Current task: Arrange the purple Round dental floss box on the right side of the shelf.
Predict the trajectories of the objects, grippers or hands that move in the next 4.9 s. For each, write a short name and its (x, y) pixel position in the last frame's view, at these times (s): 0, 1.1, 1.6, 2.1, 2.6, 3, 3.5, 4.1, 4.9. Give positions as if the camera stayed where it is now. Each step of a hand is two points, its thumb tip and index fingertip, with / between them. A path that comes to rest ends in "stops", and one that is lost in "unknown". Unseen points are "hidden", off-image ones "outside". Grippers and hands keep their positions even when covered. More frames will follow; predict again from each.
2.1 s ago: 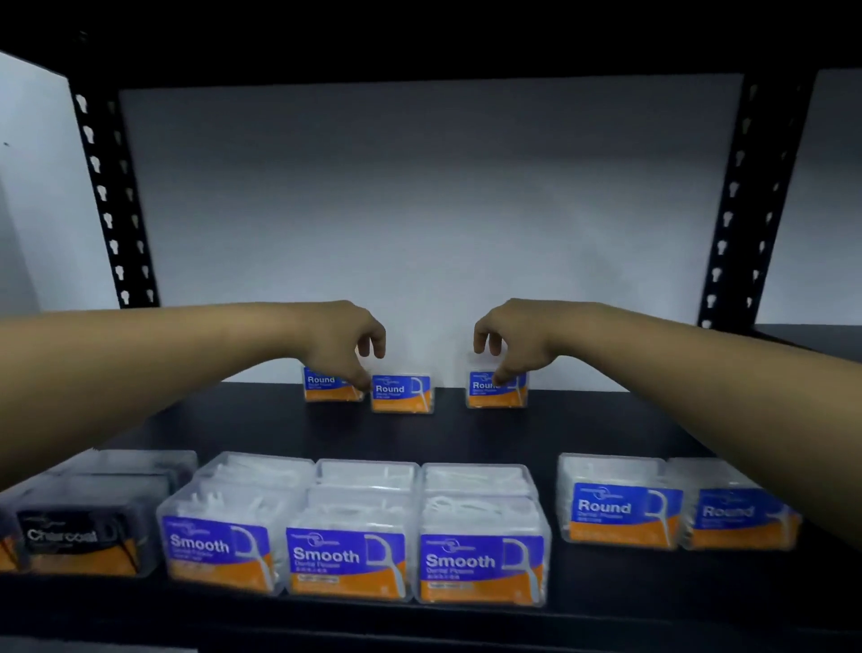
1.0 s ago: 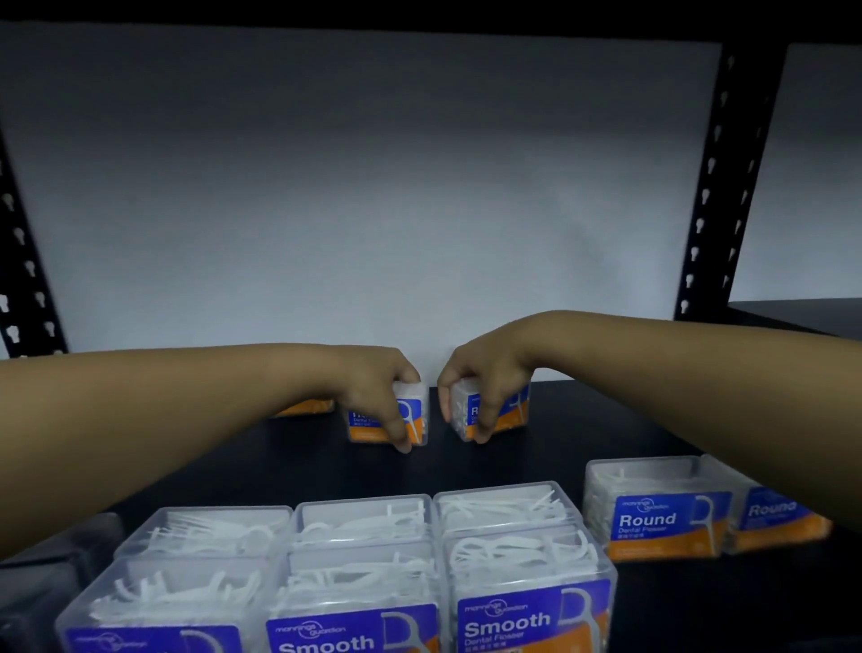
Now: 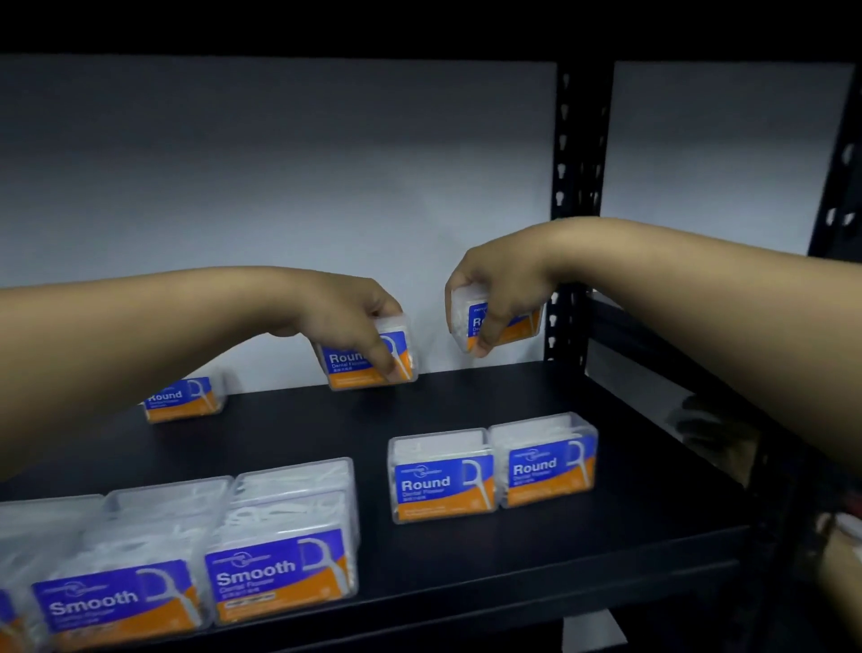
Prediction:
purple Round dental floss box: (366, 355) (428, 420) (428, 420) (428, 420) (428, 420) (428, 420) (421, 412) (418, 423) (418, 423)
purple Round dental floss box: (497, 319) (606, 407) (605, 440) (604, 438) (605, 439) (604, 441) (609, 458) stops
left hand: (398, 379)/(397, 360) (463, 382)/(455, 348) (552, 440)/(527, 435) (522, 468)/(505, 437) (514, 480)/(502, 443) (549, 443)/(504, 408) (421, 426)/(420, 401) (350, 353)/(348, 349) (166, 381)/(176, 346)
right hand: (473, 358)/(462, 327) (624, 451)/(572, 396) (624, 475)/(573, 417) (622, 472)/(573, 417) (613, 479)/(584, 437) (602, 483)/(557, 421) (483, 480)/(457, 431) (426, 363)/(426, 337) (312, 363)/(314, 330)

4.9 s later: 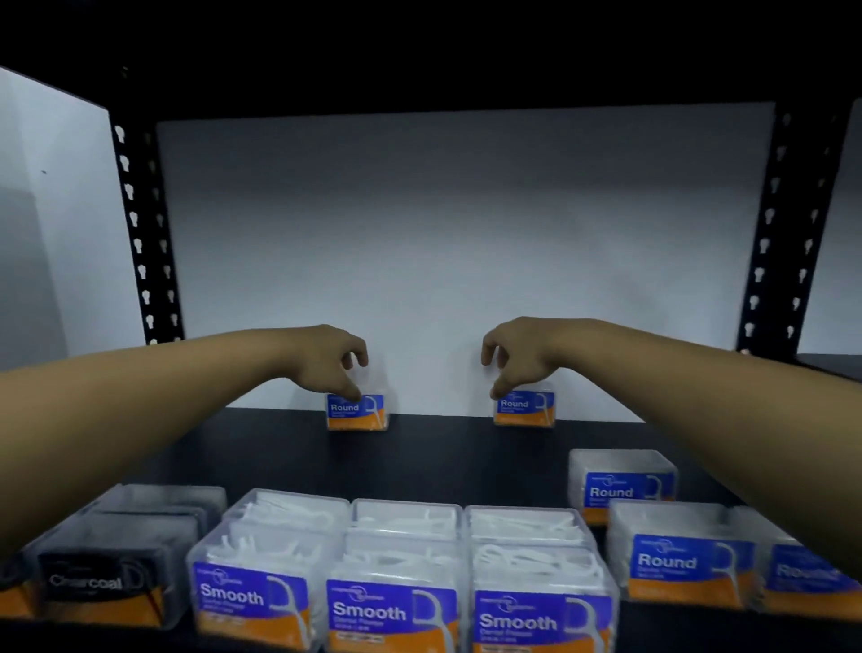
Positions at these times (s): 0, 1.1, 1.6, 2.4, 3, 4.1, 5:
purple Round dental floss box: (357, 411) (360, 418) (386, 403) (551, 366) (699, 401) (715, 475) (732, 480)
purple Round dental floss box: (524, 407) (535, 413) (525, 409) (711, 366) (845, 412) (836, 483) (843, 489)
left hand: (361, 396)/(364, 364) (376, 444)/(379, 419) (406, 423)/(418, 398) (594, 383)/(591, 349) (736, 421)/(728, 384) (646, 486)/(640, 456) (721, 459)/(701, 481)
right hand: (490, 397)/(486, 363) (517, 418)/(509, 395) (511, 427)/(500, 403) (682, 390)/(648, 360) (823, 430)/(765, 380) (822, 488)/(764, 446) (769, 476)/(733, 463)

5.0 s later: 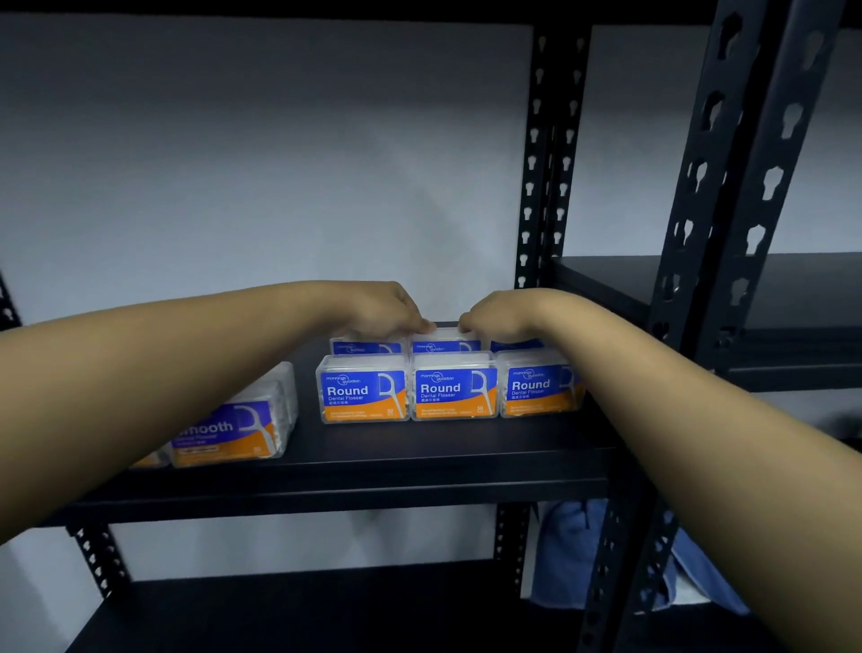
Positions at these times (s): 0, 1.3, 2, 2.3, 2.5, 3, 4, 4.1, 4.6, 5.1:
purple Round dental floss box: (366, 347) hidden hidden hidden hidden (350, 368) hidden hidden hidden hidden
purple Round dental floss box: (539, 384) (535, 400) (537, 422) (540, 427) (539, 427) (525, 420) stops
purple Round dental floss box: (446, 343) hidden hidden hidden hidden (438, 369) hidden hidden hidden hidden
purple Round dental floss box: (364, 389) (373, 402) (368, 426) (368, 429) (367, 433) (349, 418) stops
purple Round dental floss box: (454, 386) (453, 394) (454, 415) (454, 418) (454, 419) (448, 418) hidden hidden hidden hidden
left hand: (431, 327)/(424, 346) (435, 327)/(411, 356) (429, 340)/(410, 361) (426, 344)/(410, 364) (424, 345)/(410, 368) (342, 283)/(335, 298) (84, 443)/(124, 393) (83, 443)/(125, 392) (29, 448)/(124, 363) (31, 449)/(96, 380)
right hand: (473, 338)/(466, 336) (463, 331)/(478, 354) (469, 339)/(485, 363) (470, 342)/(486, 366) (469, 343)/(484, 366) (409, 297)/(432, 301) (168, 444)/(225, 382) (167, 447)/(227, 383) (158, 438)/(213, 368) (138, 445)/(191, 379)

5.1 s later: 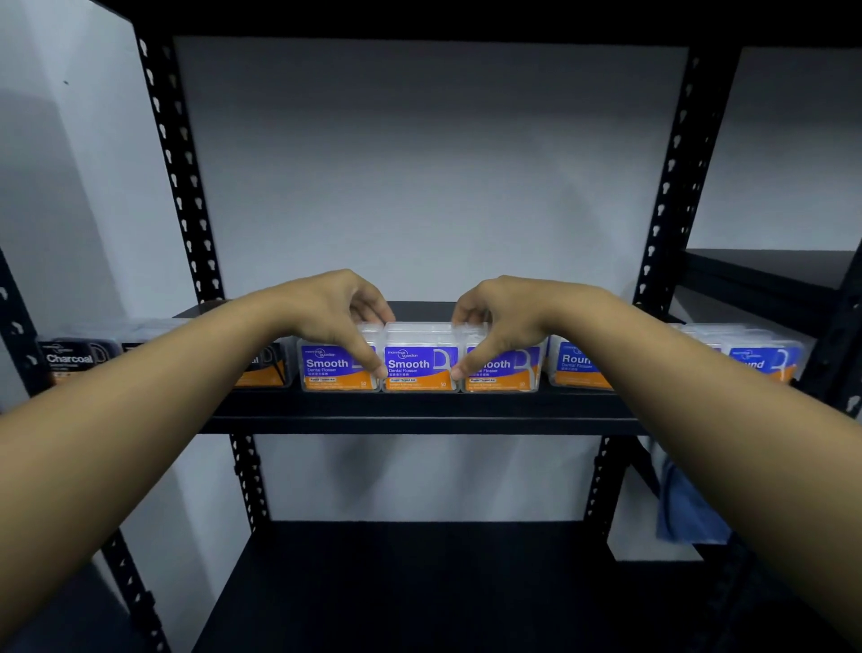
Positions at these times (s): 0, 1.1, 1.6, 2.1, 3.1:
left hand: (381, 370)/(391, 327) (632, 375)/(596, 333) (638, 378)/(608, 334) (681, 321)/(638, 308) (654, 305)/(614, 317)
right hand: (455, 371)/(455, 330) (670, 313)/(656, 330) (665, 317)/(658, 331) (669, 307)/(665, 327) (657, 309)/(655, 323)

